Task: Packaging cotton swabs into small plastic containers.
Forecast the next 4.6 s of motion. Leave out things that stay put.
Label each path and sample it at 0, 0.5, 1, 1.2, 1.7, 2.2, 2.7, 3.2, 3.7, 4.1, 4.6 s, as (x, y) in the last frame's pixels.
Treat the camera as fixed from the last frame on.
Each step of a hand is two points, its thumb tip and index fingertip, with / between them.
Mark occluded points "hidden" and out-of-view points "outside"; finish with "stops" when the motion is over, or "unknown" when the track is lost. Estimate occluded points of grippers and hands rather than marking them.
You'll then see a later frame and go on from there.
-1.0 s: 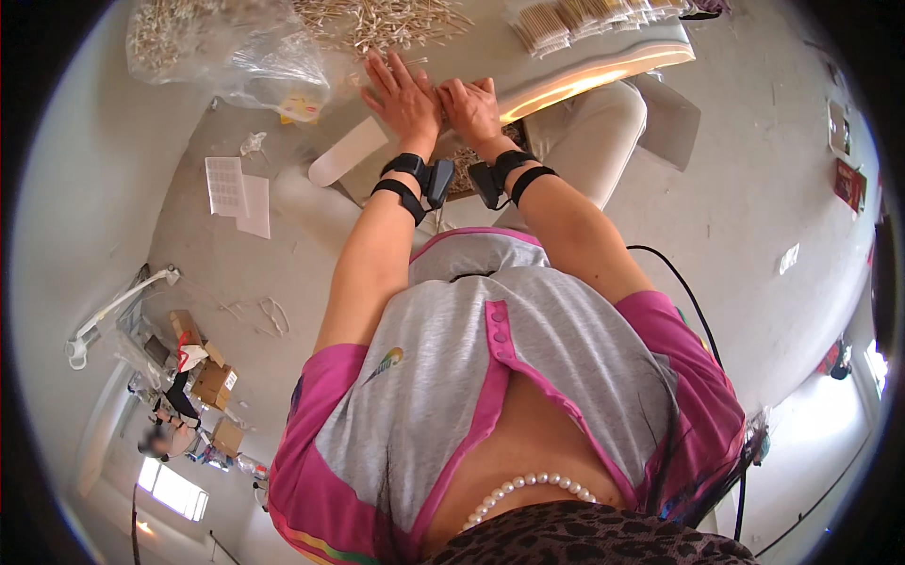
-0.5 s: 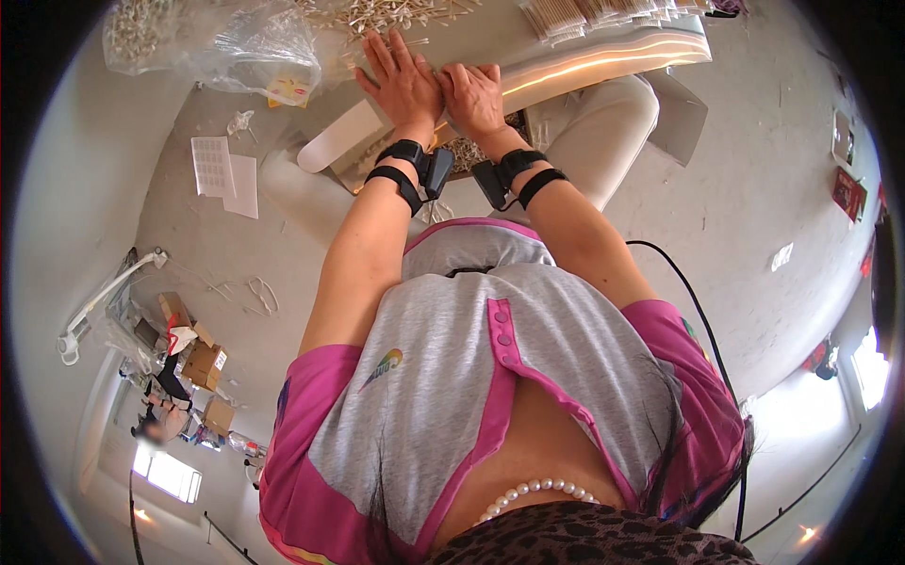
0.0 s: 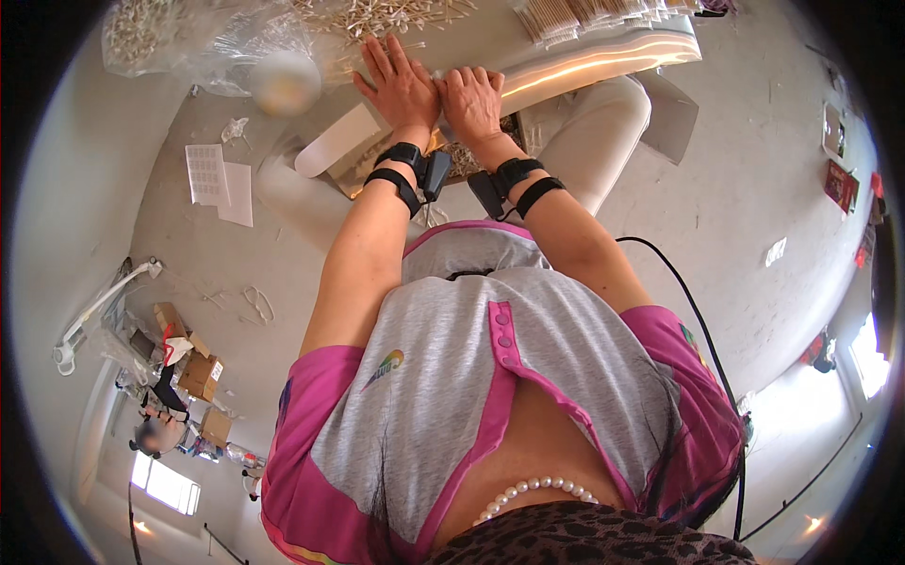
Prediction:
small plastic packet of cotton swabs: hidden hidden hidden hidden (439, 91) (438, 88) (438, 86) (437, 83) (424, 72) (402, 74) (404, 101)
left hand: (418, 60)/(391, 34) (417, 61)/(392, 34) (417, 61)/(391, 35) (418, 60)/(392, 34) (414, 60)/(390, 35) (415, 58)/(393, 35) (414, 59)/(389, 34) (413, 54)/(385, 31) (378, 61)/(354, 41) (424, 120)/(359, 50) (418, 125)/(386, 78)
right hand: (438, 83)/(449, 82) (441, 83)/(448, 76) (441, 89)/(434, 76) (438, 88)/(430, 74) (446, 77)/(453, 61) (438, 84)/(428, 51) (442, 78)/(434, 52) (443, 75)/(447, 62) (439, 59)/(442, 52) (432, 43)/(422, 49) (405, 82)/(397, 94)

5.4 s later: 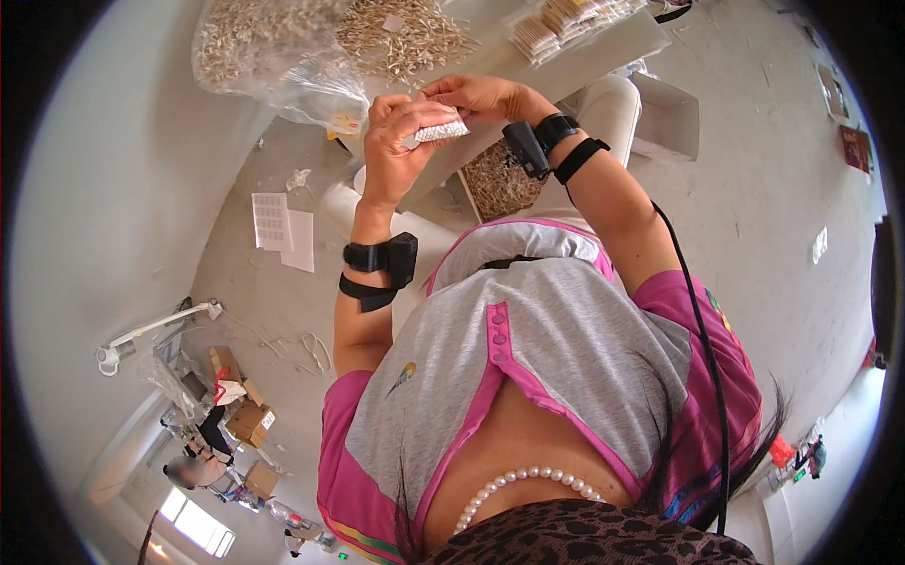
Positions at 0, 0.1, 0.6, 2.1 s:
left hand: (452, 135)/(455, 116) (451, 133)/(455, 117) (446, 120)/(425, 98) (427, 104)/(425, 95)
right hand: (426, 103)/(414, 109) (429, 99)/(418, 107) (435, 105)/(437, 99) (448, 104)/(447, 96)

